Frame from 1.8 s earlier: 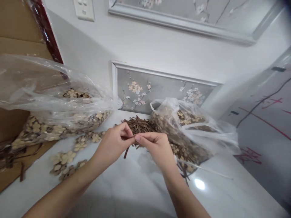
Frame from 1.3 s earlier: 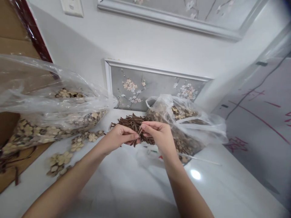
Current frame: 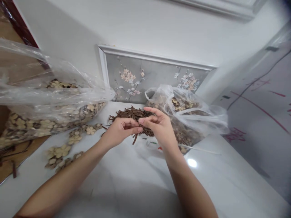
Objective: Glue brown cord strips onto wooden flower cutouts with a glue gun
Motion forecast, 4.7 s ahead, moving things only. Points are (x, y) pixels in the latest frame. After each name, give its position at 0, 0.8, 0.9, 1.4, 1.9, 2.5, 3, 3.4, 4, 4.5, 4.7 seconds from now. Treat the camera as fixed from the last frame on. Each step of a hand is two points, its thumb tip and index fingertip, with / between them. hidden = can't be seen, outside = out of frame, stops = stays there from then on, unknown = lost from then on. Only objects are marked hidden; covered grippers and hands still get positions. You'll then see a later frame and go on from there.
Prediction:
brown cord strip: (135, 137) (135, 139) (134, 138) (131, 138) (130, 138) (104, 139) (86, 145) (111, 163) (123, 156) stops
wooden flower cutout: hidden hidden hidden hidden hidden (87, 161) (92, 160) (122, 158) (129, 157) (126, 156) (127, 155)
white glue gun with orange trigger: (157, 145) (157, 145) (157, 145) (157, 145) (157, 145) (157, 145) (157, 145) (157, 145) (157, 145) (169, 148) (157, 157)
left hand: (144, 128)/(141, 130) (141, 132)/(138, 135) (140, 131)/(138, 135) (137, 132)/(134, 136) (141, 130)/(141, 133) (113, 134)/(113, 137) (89, 142)/(91, 143) (115, 162)/(109, 172) (127, 156)/(122, 164) stops
right hand: (142, 118)/(144, 108) (140, 123)/(145, 108) (140, 123)/(145, 108) (139, 123)/(145, 108) (138, 123)/(145, 111) (132, 126)/(132, 119) (90, 163)/(92, 163) (127, 155)/(127, 156) (144, 175)/(150, 171) (164, 154)/(163, 154) (154, 165)/(163, 170)

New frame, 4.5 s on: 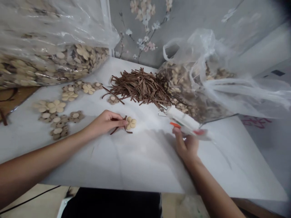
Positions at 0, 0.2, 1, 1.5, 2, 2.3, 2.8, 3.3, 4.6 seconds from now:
white glue gun with orange trigger: (186, 122) (169, 129) (162, 130) (162, 130) (162, 131) (162, 131) (162, 133) (165, 131) (165, 131)
right hand: (174, 127)/(171, 126) (160, 136)/(168, 141) (160, 136)/(166, 142) (160, 136)/(167, 144) (160, 137)/(167, 143) (160, 137)/(167, 143) (160, 138)/(166, 143) (162, 137)/(167, 144) (161, 138)/(169, 148)

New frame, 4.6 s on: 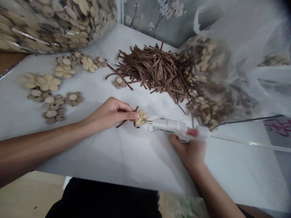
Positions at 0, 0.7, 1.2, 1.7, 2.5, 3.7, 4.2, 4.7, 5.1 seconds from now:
brown cord strip: (135, 115) (133, 113) (130, 114) (129, 119) (122, 122) (125, 143) (125, 143) (124, 143) (128, 144)
wooden flower cutout: (141, 117) (140, 115) (139, 116) (138, 120) (135, 132) (140, 126) stops
white glue gun with orange trigger: (180, 128) (179, 129) (195, 124) (196, 123) stops
left hand: (140, 115)/(132, 122) (138, 112)/(135, 118) (137, 111)/(132, 115) (136, 116)/(128, 121) (137, 131)/(134, 134) (138, 137)/(129, 143) stops
right hand: (172, 134)/(179, 147) (172, 135)/(180, 146) (181, 126)/(187, 132) unknown

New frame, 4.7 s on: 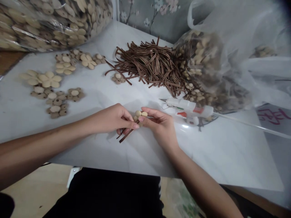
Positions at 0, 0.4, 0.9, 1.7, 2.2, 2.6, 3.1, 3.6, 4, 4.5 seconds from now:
brown cord strip: (126, 134) (130, 134) (133, 131) (137, 127) (139, 120) (139, 121) (139, 121) (139, 124) stops
wooden flower cutout: (140, 117) (141, 117) (142, 116) (144, 115) (146, 113) (147, 112) (147, 112) (146, 113) stops
left hand: (138, 129)/(131, 134) (139, 128)/(131, 134) (138, 127)/(131, 135) (138, 120)/(129, 126) (140, 122)/(137, 123) (142, 122)/(138, 129) (142, 123)/(137, 129) (138, 116)/(135, 116) (138, 115)/(135, 118) (138, 116)/(137, 111)
right hand: (139, 118)/(141, 108) (139, 118)/(142, 108) (141, 116)/(143, 108) (142, 115)/(145, 107) (146, 111)/(148, 105) (147, 110)/(149, 104) (146, 110)/(149, 104) (146, 111)/(149, 104) (145, 112)/(147, 106) (144, 114)/(147, 106)

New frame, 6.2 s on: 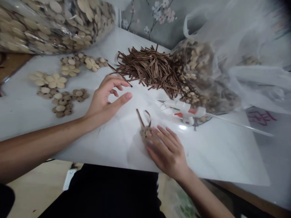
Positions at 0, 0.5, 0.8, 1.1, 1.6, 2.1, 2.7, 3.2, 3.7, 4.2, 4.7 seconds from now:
brown cord strip: (143, 121) (144, 130) (144, 130) (144, 130) (144, 130) (144, 130) (137, 125) (145, 133) (146, 123) (140, 124) (140, 119)
wooden flower cutout: (147, 134) (146, 141) (146, 141) (146, 141) (146, 141) (146, 141) (148, 134) (153, 124) (153, 123) (149, 120) (150, 119)
left hand: (133, 95)/(130, 88) (136, 98)/(134, 98) (136, 100)/(136, 93) (151, 118)/(156, 106) (161, 89)/(159, 94) (119, 74)/(121, 64) (146, 100)/(150, 83) (128, 83)/(123, 64) (148, 121)/(147, 118) (144, 114)/(143, 106) (147, 125)/(144, 100)
right hand: (153, 146)/(150, 132) (148, 148)/(143, 131) (161, 146)/(159, 126) (198, 135)/(170, 122) (185, 151)/(172, 120) (171, 144)/(163, 138) (152, 140)/(144, 130) (152, 119)/(148, 115) (158, 117)/(153, 107) (150, 123)/(149, 108) (153, 121)/(152, 107)

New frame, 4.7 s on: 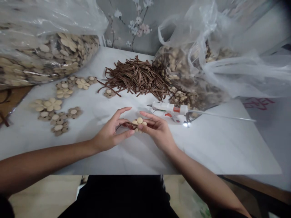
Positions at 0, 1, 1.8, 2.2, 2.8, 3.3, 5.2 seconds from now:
brown cord strip: (130, 125) (129, 132) (136, 130) (134, 125) (134, 125) (133, 144) hidden
wooden flower cutout: (140, 124) (137, 127) (145, 126) (135, 135) (135, 135) (142, 134) hidden
left hand: (135, 131)/(131, 108) (133, 125)/(133, 125) (129, 116)/(130, 114) (120, 103)/(122, 108) (131, 128)/(137, 117) (136, 137)/(137, 136) (90, 116)/(94, 115)
right hand: (139, 126)/(140, 113) (135, 129)/(138, 112) (141, 129)/(137, 126) (134, 146)/(133, 133) (139, 143)/(131, 138) (143, 132)/(141, 124) (169, 118)/(176, 116)

